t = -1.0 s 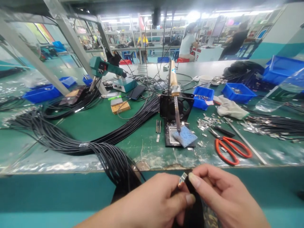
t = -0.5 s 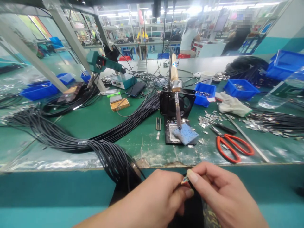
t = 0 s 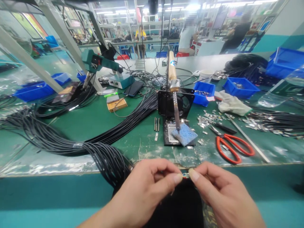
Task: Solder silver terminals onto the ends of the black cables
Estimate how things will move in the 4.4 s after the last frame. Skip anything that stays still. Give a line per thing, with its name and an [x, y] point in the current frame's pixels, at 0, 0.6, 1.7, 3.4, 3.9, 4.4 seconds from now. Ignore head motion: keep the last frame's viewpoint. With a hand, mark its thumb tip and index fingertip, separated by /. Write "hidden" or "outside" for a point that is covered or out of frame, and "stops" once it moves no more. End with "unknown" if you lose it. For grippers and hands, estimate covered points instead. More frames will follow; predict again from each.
black cable with silver terminal: [185, 175] [163, 164] [157, 146] [180, 145] [179, 142] [178, 139]
blue sponge: [185, 135] [182, 134] [176, 144] [185, 137] [185, 137] hidden
left hand: [184, 175]/[186, 183] [176, 167]/[172, 168] [172, 154]/[167, 141] [180, 140]/[173, 148] [179, 138]/[172, 146] [179, 134]/[170, 142]
right hand: [188, 168]/[195, 189] [188, 128]/[190, 131] [182, 141]/[185, 152] unknown

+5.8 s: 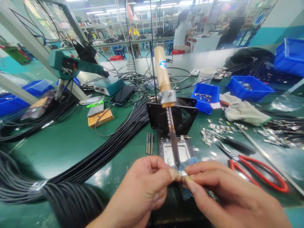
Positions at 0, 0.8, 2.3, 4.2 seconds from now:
blue sponge: [189, 177] [191, 177] [191, 177] [194, 186]
left hand: [181, 171]/[168, 178] [180, 167]/[166, 176] [181, 166]/[166, 177] outside
right hand: [192, 185]/[190, 186] [191, 183]/[189, 184] [190, 182]/[190, 185] [228, 179]/[224, 173]

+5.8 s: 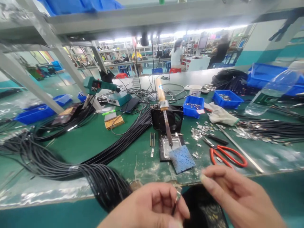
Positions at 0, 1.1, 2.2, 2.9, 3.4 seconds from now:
black cable with silver terminal: [177, 199] [188, 198] [187, 195] [185, 194] [181, 190]
left hand: [189, 225]/[188, 210] [185, 200]/[186, 212] [188, 197]/[187, 209] [186, 199]/[183, 196] [183, 193]/[179, 193]
right hand: [201, 182]/[200, 177] [194, 191]/[196, 208] [192, 190]/[195, 205] [188, 186]/[192, 205] [186, 181]/[188, 199]

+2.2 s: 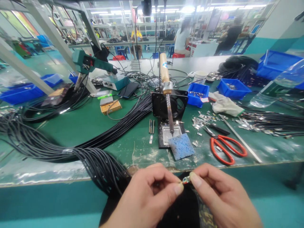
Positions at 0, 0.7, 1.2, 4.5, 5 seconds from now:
black cable with silver terminal: [185, 181] [183, 181] [179, 177] [176, 170] [177, 170]
left hand: [186, 183]/[184, 194] [185, 186]/[181, 182] [181, 180]/[177, 180] [176, 171]/[178, 177] [176, 172]/[178, 178]
right hand: [190, 176]/[191, 190] [187, 173]/[189, 190] [185, 168]/[185, 185] unknown

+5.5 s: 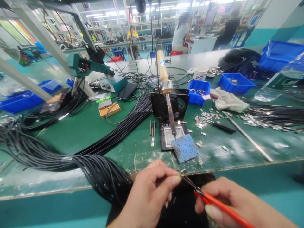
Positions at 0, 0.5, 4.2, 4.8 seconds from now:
black cable with silver terminal: [181, 174] [180, 172] [185, 189] [179, 191]
red-handled pliers: [210, 201] [204, 202] [229, 154] [229, 154]
left hand: [182, 176]/[184, 186] [179, 173]/[183, 184] [183, 192]/[185, 196] [181, 193]/[178, 197]
right hand: [201, 210]/[200, 214] [197, 207]/[192, 203] [222, 202]/[212, 193] [182, 191]/[181, 195]

